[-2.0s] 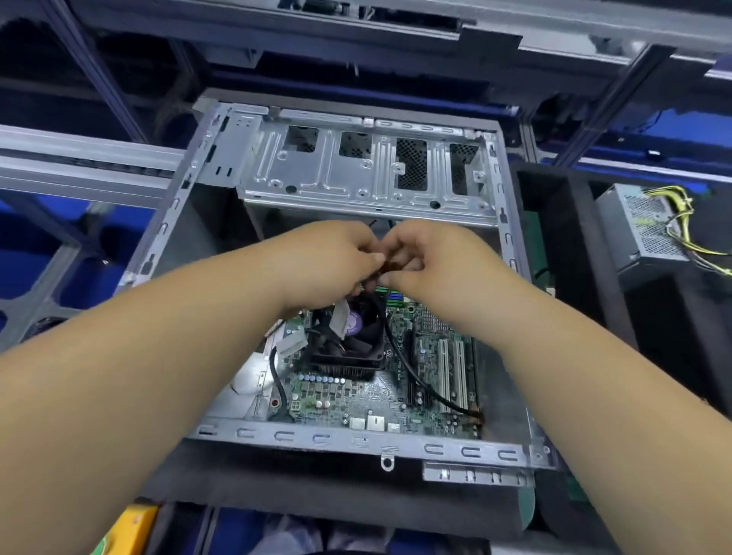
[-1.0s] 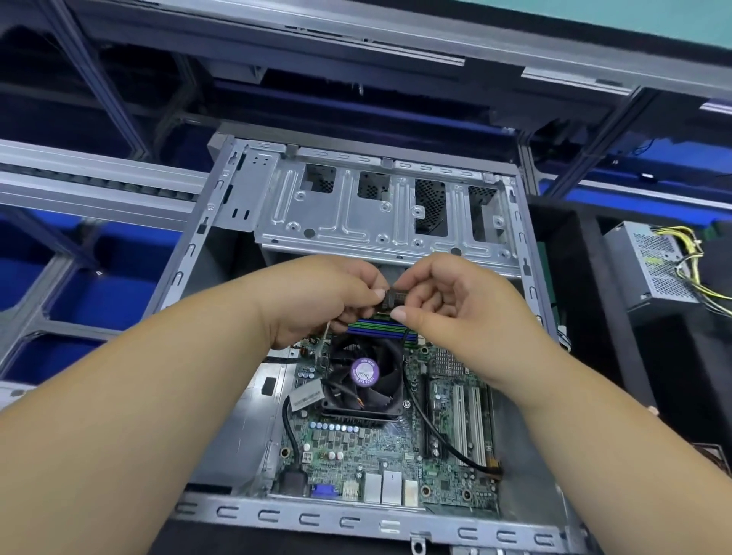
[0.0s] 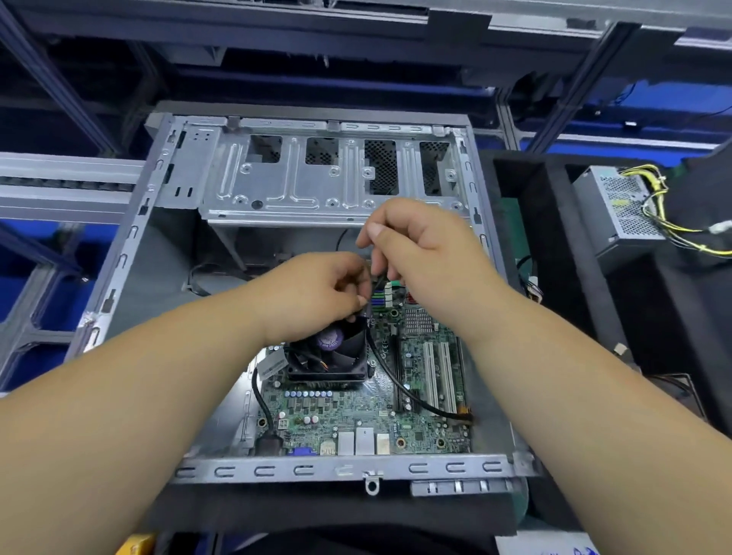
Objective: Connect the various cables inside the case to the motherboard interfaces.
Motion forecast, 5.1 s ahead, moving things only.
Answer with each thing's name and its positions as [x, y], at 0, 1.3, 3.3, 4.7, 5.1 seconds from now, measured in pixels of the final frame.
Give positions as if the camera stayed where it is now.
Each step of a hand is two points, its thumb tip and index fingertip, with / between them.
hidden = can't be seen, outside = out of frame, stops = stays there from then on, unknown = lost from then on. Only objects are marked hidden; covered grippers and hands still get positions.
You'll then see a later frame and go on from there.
black cable with black plug: [373, 288] [446, 326] [413, 256] [413, 256] hidden
black cable with multi-pin connector: hidden [386, 250] hidden [384, 238] [361, 213]
left hand: [359, 299]/[364, 300] [449, 343]/[452, 326] unknown
right hand: [374, 230]/[362, 249] [567, 194]/[535, 202] [479, 176]/[451, 186] [466, 192]/[443, 204] [387, 257]/[395, 233]

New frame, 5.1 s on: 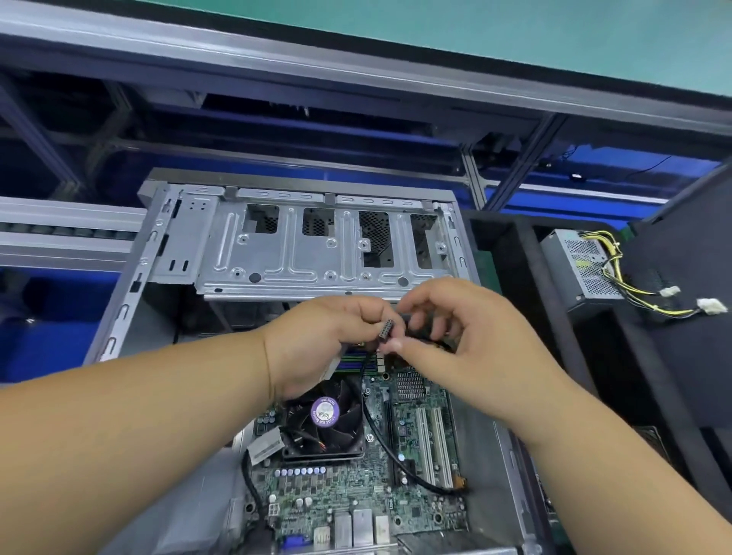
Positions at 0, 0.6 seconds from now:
black cable with multi-pin connector: [387, 331] [399, 349]
left hand: [387, 338]/[399, 345] [396, 342]/[415, 347]
right hand: [394, 344]/[398, 317] [397, 362]/[407, 338]

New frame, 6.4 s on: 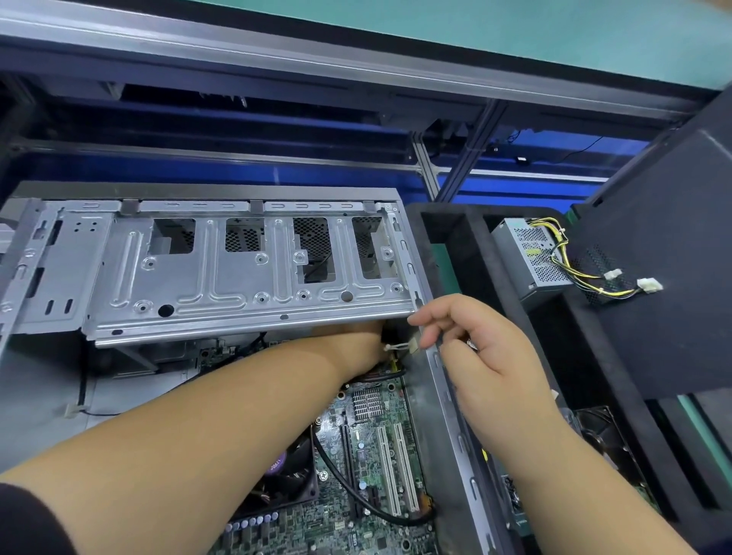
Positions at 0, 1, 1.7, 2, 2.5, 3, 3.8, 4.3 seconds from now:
black cable with white label: hidden hidden [169, 393] [111, 344] [99, 341] [90, 344] [163, 409] [247, 380]
left hand: [388, 335]/[389, 326] [332, 335]/[330, 342] [119, 421]/[137, 430] [88, 432]/[105, 426] [86, 421]/[115, 419] [93, 418]/[122, 419] [94, 447]/[145, 439] [152, 449]/[207, 418]
right hand: [453, 353]/[410, 328] [457, 326]/[419, 300] [317, 392]/[290, 404] [304, 369]/[284, 381] [266, 390]/[254, 403] [200, 453]/[183, 429] [356, 375]/[350, 334] [304, 351]/[308, 350]

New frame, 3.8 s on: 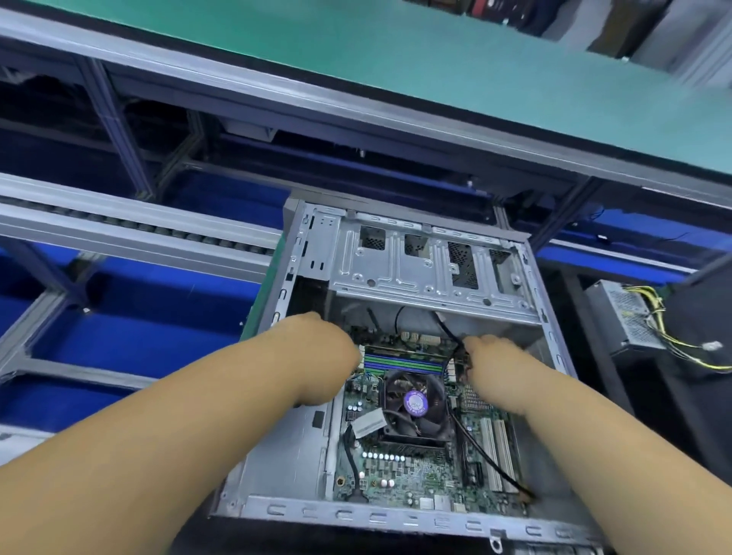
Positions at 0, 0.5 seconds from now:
black cable with white label: [357, 349] [397, 350]
left hand: [318, 360]/[338, 368] [346, 374]/[378, 365]
right hand: [476, 369]/[469, 339] [435, 342]/[431, 345]

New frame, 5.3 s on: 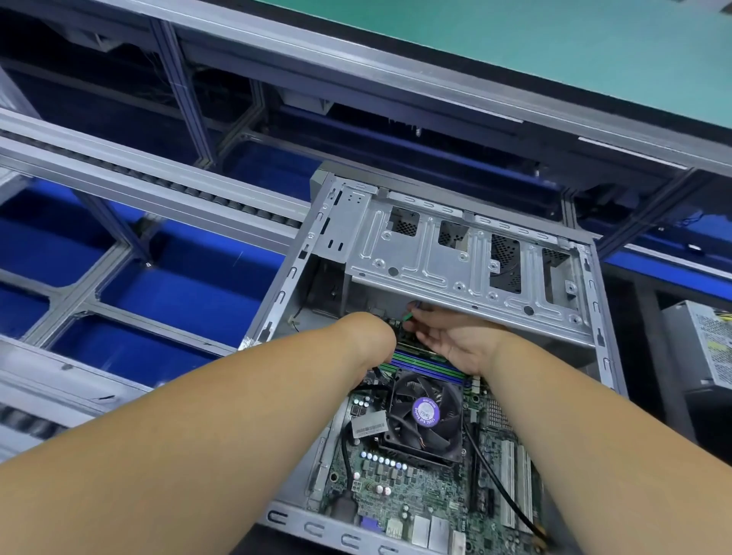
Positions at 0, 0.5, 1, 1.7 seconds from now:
right hand: [407, 312]/[405, 307] [410, 317]/[406, 309] [409, 310]/[409, 308] [392, 309]/[406, 316]

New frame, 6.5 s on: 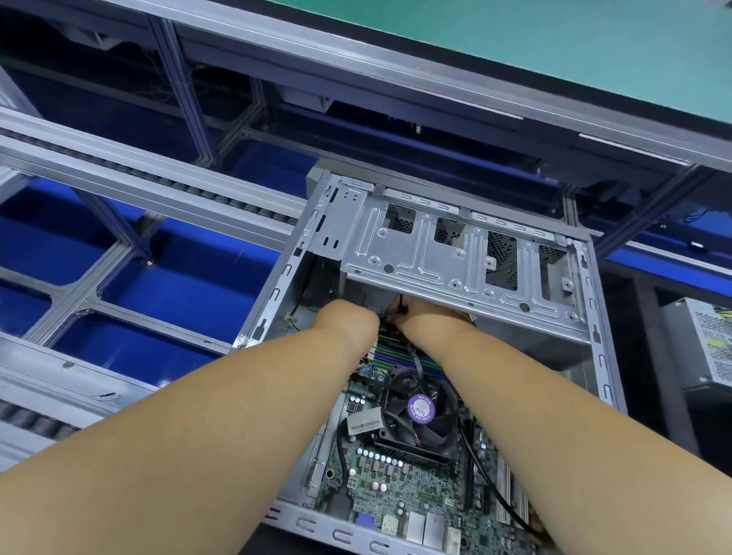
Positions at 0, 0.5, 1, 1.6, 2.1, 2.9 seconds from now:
black cable with white label: hidden hidden [387, 348] [409, 346] [429, 343] [417, 354]

